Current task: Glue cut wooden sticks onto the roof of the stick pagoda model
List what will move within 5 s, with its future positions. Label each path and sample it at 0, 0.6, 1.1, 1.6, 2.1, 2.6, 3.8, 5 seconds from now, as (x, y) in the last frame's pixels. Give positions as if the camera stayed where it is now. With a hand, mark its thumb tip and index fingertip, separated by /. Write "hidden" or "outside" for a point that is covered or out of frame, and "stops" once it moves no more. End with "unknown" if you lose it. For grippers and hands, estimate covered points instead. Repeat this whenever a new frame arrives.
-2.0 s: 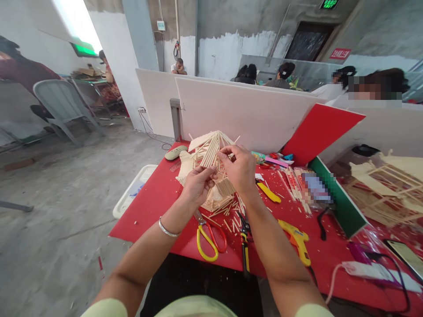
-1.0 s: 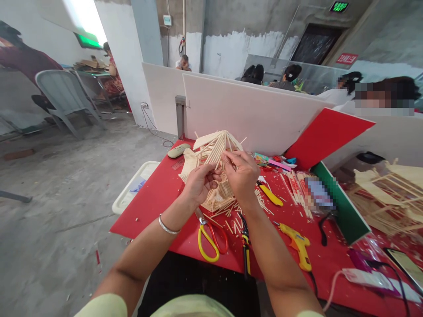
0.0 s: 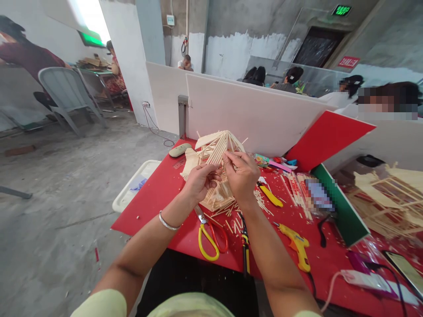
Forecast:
scissors with yellow and red handles: (208, 232) (208, 232) (208, 232) (211, 237) (209, 238) (209, 261) (214, 266) (214, 267)
short wooden stick: (221, 162) (222, 163) (224, 214) (208, 236) (193, 235) (195, 245) (203, 251) (201, 251)
left hand: (220, 165)/(221, 167) (224, 165)/(218, 169) (225, 220)/(223, 221) (211, 241)/(211, 239) (195, 240)/(196, 233) (200, 245)/(200, 243) (210, 255)/(211, 254) (209, 252)/(208, 247)
right hand: (226, 157)/(225, 152) (226, 158)/(225, 152) (230, 209)/(225, 208) (213, 245)/(214, 229) (214, 247)/(217, 226) (206, 263)/(211, 235) (216, 271)/(215, 245) (214, 273)/(216, 245)

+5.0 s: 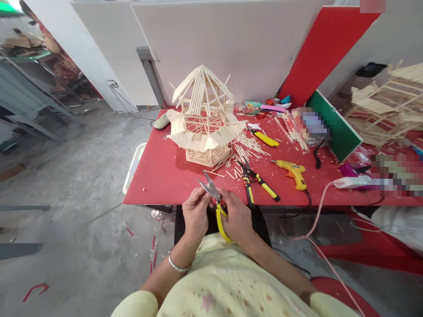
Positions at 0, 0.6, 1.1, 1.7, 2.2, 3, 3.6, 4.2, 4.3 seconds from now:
scissors with yellow and red handles: (221, 205) (222, 203) (221, 205) (220, 206) (222, 206) (213, 184) (219, 184) stops
short wooden stick: (205, 195) (205, 193) (204, 194) (204, 194) (204, 194) (208, 186) (241, 195) (231, 178) (223, 165)
left hand: (212, 193)/(211, 191) (211, 194)/(212, 193) (208, 194)/(211, 191) (207, 193)/(210, 191) (207, 194)/(210, 189) (211, 190)/(211, 188) (242, 198)/(240, 203) (234, 184)/(236, 187) (226, 173)/(228, 175)
right hand: (222, 210)/(219, 189) (224, 208)/(220, 188) (222, 208)/(218, 190) (220, 208)/(218, 190) (223, 209)/(218, 192) (220, 181)/(217, 176) (243, 185)/(238, 189) (295, 180)/(301, 176) (298, 173)/(300, 173)

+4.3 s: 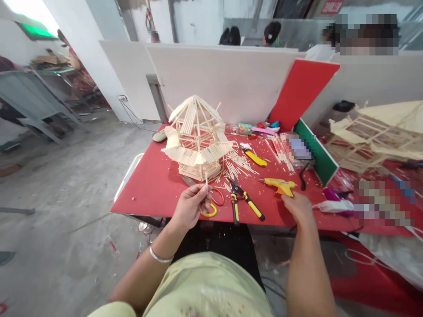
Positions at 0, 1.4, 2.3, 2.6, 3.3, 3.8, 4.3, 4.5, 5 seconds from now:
yellow hot glue gun: (282, 186) (237, 166) (242, 159) (237, 122) (225, 112) stops
short wooden stick: (206, 180) (195, 161) (189, 155) (189, 133) (190, 129) stops
left hand: (207, 188)/(210, 189) (194, 166)/(202, 168) (189, 159)/(194, 160) (189, 138)/(194, 141) (189, 133)/(193, 139) stops
right hand: (281, 193)/(283, 193) (236, 183)/(240, 184) (239, 175)/(241, 173) (225, 135)/(238, 135) (221, 120)/(228, 116) (223, 122)/(230, 116) (223, 121)/(229, 115) (224, 121)/(229, 115) (227, 122)/(231, 117)

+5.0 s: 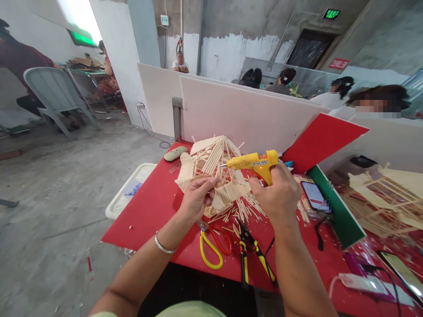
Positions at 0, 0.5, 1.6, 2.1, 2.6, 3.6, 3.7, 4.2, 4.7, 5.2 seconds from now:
yellow hot glue gun: (256, 163) (256, 163) (252, 162) (260, 160) (258, 153) (259, 157) stops
short wooden stick: (217, 174) (218, 176) (217, 173) (217, 171) (219, 165) stops
left hand: (215, 179)/(219, 182) (216, 180)/(218, 184) (216, 177)/(215, 182) (217, 175)/(214, 184) (219, 171)/(217, 179) (216, 166)/(216, 174) (212, 166)/(216, 174) (215, 170)/(215, 175) (219, 172)/(214, 177) (220, 173)/(215, 176)

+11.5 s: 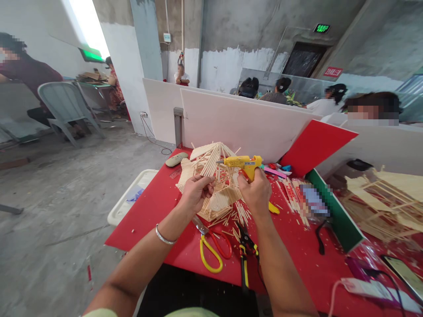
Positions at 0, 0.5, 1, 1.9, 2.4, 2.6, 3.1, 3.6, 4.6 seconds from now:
yellow hot glue gun: (245, 164) (246, 164) (250, 166) (363, 282) (296, 259) stops
short wooden stick: hidden hidden hidden hidden hidden hidden hidden (238, 228) (230, 216)
left hand: (216, 178)/(212, 181) (216, 179)/(212, 181) (208, 175)/(210, 183) (234, 245)/(232, 243) (244, 239)/(241, 240) (241, 235)/(238, 236) (228, 228)/(226, 230) (238, 236)/(237, 235) (226, 227)/(226, 230)
right hand: (243, 174)/(248, 173) (243, 175)/(247, 173) (240, 175)/(249, 176) (355, 290)/(339, 277) (308, 261)/(315, 260) (281, 238)/(279, 235) (250, 213)/(250, 210) (242, 229)/(239, 229) (239, 211)/(237, 212)

